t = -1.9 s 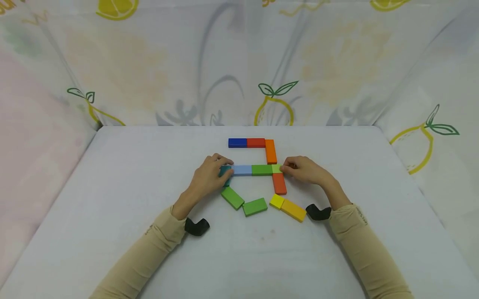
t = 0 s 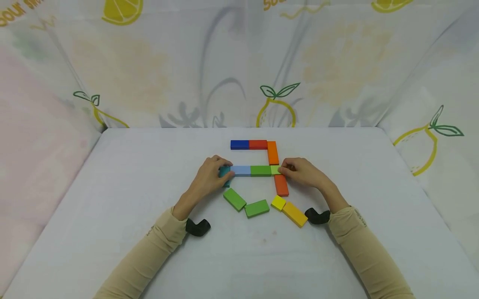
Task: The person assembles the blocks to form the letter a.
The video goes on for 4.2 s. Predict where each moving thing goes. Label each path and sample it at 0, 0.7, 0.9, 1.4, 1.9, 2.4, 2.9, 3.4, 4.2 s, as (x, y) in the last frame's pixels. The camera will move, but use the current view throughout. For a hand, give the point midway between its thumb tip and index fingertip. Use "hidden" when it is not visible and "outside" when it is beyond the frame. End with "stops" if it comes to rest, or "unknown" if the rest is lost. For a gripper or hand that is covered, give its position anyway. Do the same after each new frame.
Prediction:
left hand: (229, 170) (228, 170) (227, 169) (219, 175) (220, 177) (220, 178) (221, 179) (234, 194) (238, 213)
right hand: (277, 173) (277, 172) (277, 172) (284, 187) (281, 189) (280, 189) (282, 196) (277, 207) (276, 204)

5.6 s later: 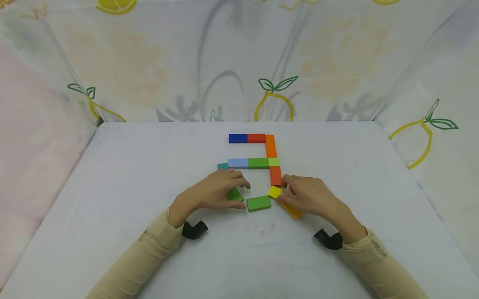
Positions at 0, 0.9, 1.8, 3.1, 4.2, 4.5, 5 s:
long yellow block: (293, 211) (288, 197) (293, 197) hidden hidden hidden hidden
left hand: (242, 202) (230, 198) (226, 192) (223, 186) (224, 191) stops
right hand: (278, 198) (284, 203) (252, 209) (258, 188) (261, 203) stops

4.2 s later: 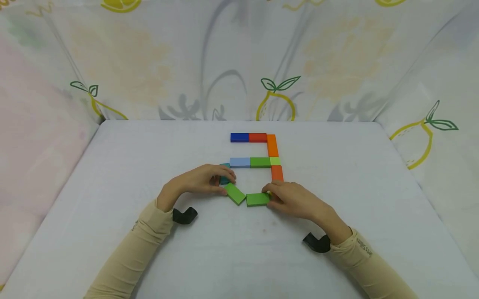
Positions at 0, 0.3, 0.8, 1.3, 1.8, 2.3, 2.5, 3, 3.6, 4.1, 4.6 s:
left hand: (226, 190) (226, 191) (226, 191) (226, 190) (227, 187) (219, 172) (219, 172) (219, 168) (210, 157) stops
right hand: (262, 201) (263, 202) (263, 203) (263, 203) (263, 203) (263, 203) (263, 203) (263, 202) (287, 198) (284, 201) (285, 201)

